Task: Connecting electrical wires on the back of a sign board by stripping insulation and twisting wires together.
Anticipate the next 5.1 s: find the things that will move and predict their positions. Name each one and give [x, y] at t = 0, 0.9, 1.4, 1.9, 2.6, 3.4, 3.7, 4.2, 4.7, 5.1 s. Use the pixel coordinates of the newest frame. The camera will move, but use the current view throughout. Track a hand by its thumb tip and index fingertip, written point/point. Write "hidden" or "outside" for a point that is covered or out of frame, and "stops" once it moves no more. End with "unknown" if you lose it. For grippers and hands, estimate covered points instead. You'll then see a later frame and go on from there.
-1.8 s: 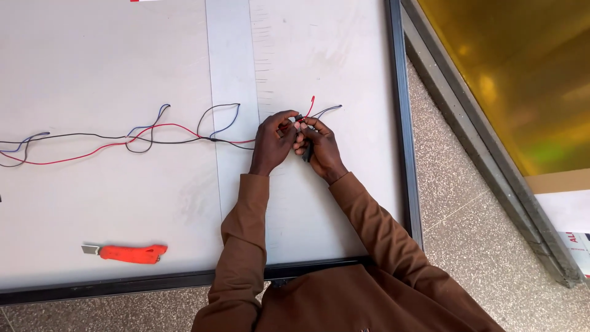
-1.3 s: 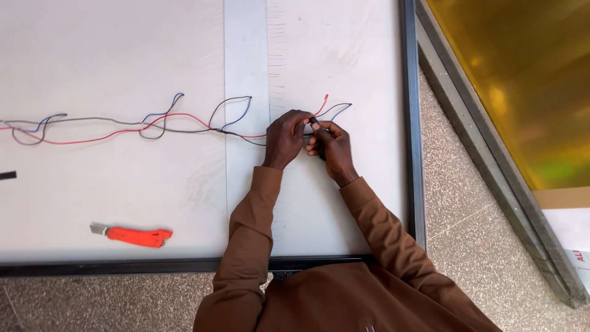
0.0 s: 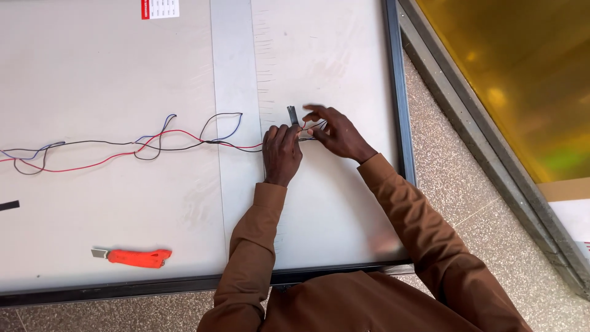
red, black and blue wire harness: [212, 142] [222, 140] [221, 140] [219, 142] [218, 136] [217, 142] [221, 144] [225, 140] [222, 142] [218, 147]
strip of black electrical tape: [293, 116] [327, 136] [321, 124] [317, 118] [323, 116] [313, 126] [318, 133] [324, 126] [315, 117] [312, 134]
left hand: [296, 132]/[300, 129] [310, 124]/[320, 128] [315, 133]/[313, 125] [311, 135]/[312, 133] [310, 129]/[316, 127] [304, 130]/[306, 127] [319, 132]/[323, 135] [315, 130]/[324, 130] [313, 133]/[320, 128] [308, 136]/[308, 133]
right hand: [309, 131]/[305, 108] [321, 120]/[315, 115] [312, 122]/[313, 128] [317, 122]/[318, 97] [327, 111]/[318, 110] [318, 126]/[319, 104] [325, 129]/[317, 120] [330, 120]/[324, 116] [319, 120]/[314, 123] [318, 132]/[319, 112]

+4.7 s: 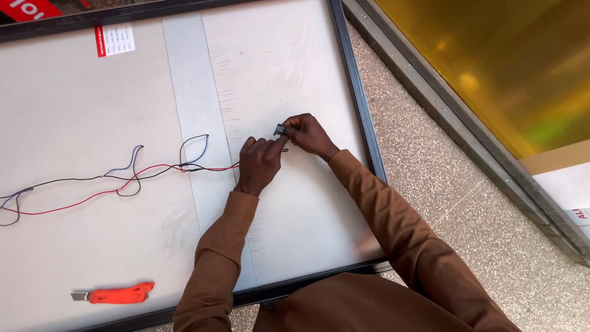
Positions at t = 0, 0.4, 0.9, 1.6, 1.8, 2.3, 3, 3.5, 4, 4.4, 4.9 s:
red, black and blue wire harness: [190, 168] [187, 173] [186, 165] [190, 172] [185, 166] [186, 163] [186, 162] [187, 156] [189, 170] [185, 162] [187, 158]
strip of black electrical tape: [279, 130] [279, 147] [285, 142] [276, 138] [280, 146] [283, 136] [277, 132] [283, 141] [277, 138] [276, 134] [281, 142]
left hand: [280, 146]/[285, 140] [275, 149]/[275, 147] [278, 141]/[283, 141] [271, 135]/[265, 122] [267, 148]/[273, 124] [279, 133]/[282, 134] [270, 131]/[263, 121] [274, 136]/[282, 131] [278, 140]/[274, 145] [277, 145]/[279, 140] [275, 142]/[281, 135]
right hand: [284, 132]/[279, 135] [284, 144]/[281, 125] [288, 137]/[281, 136] [285, 147]/[280, 148] [285, 142]/[281, 144] [283, 131]/[278, 133] [285, 142]/[283, 139] [285, 134]/[281, 137] [282, 146]/[280, 146] [287, 143]/[286, 141] [287, 138]/[283, 137]

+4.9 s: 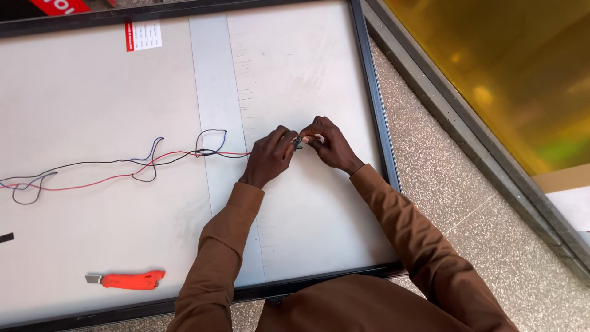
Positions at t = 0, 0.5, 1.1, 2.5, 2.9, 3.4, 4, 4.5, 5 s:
red, black and blue wire harness: [205, 152] [207, 159] [206, 161] [210, 166] [207, 158] [205, 158] [200, 156] [198, 158] [196, 160]
left hand: [290, 142]/[296, 135] [288, 141]/[277, 123] [284, 154]/[292, 148] [297, 155]/[300, 155] [295, 146]/[295, 150] [290, 142]/[294, 141] [290, 147]/[288, 149] [291, 149]/[285, 152] [271, 152]/[279, 152]
right hand: [302, 139]/[299, 137] [301, 146]/[299, 146] [300, 143]/[297, 142] [301, 143]/[300, 142] [303, 144]/[302, 143] [306, 144]/[301, 139] [300, 147]/[296, 145] [298, 147]/[298, 149] [306, 147]/[298, 151]

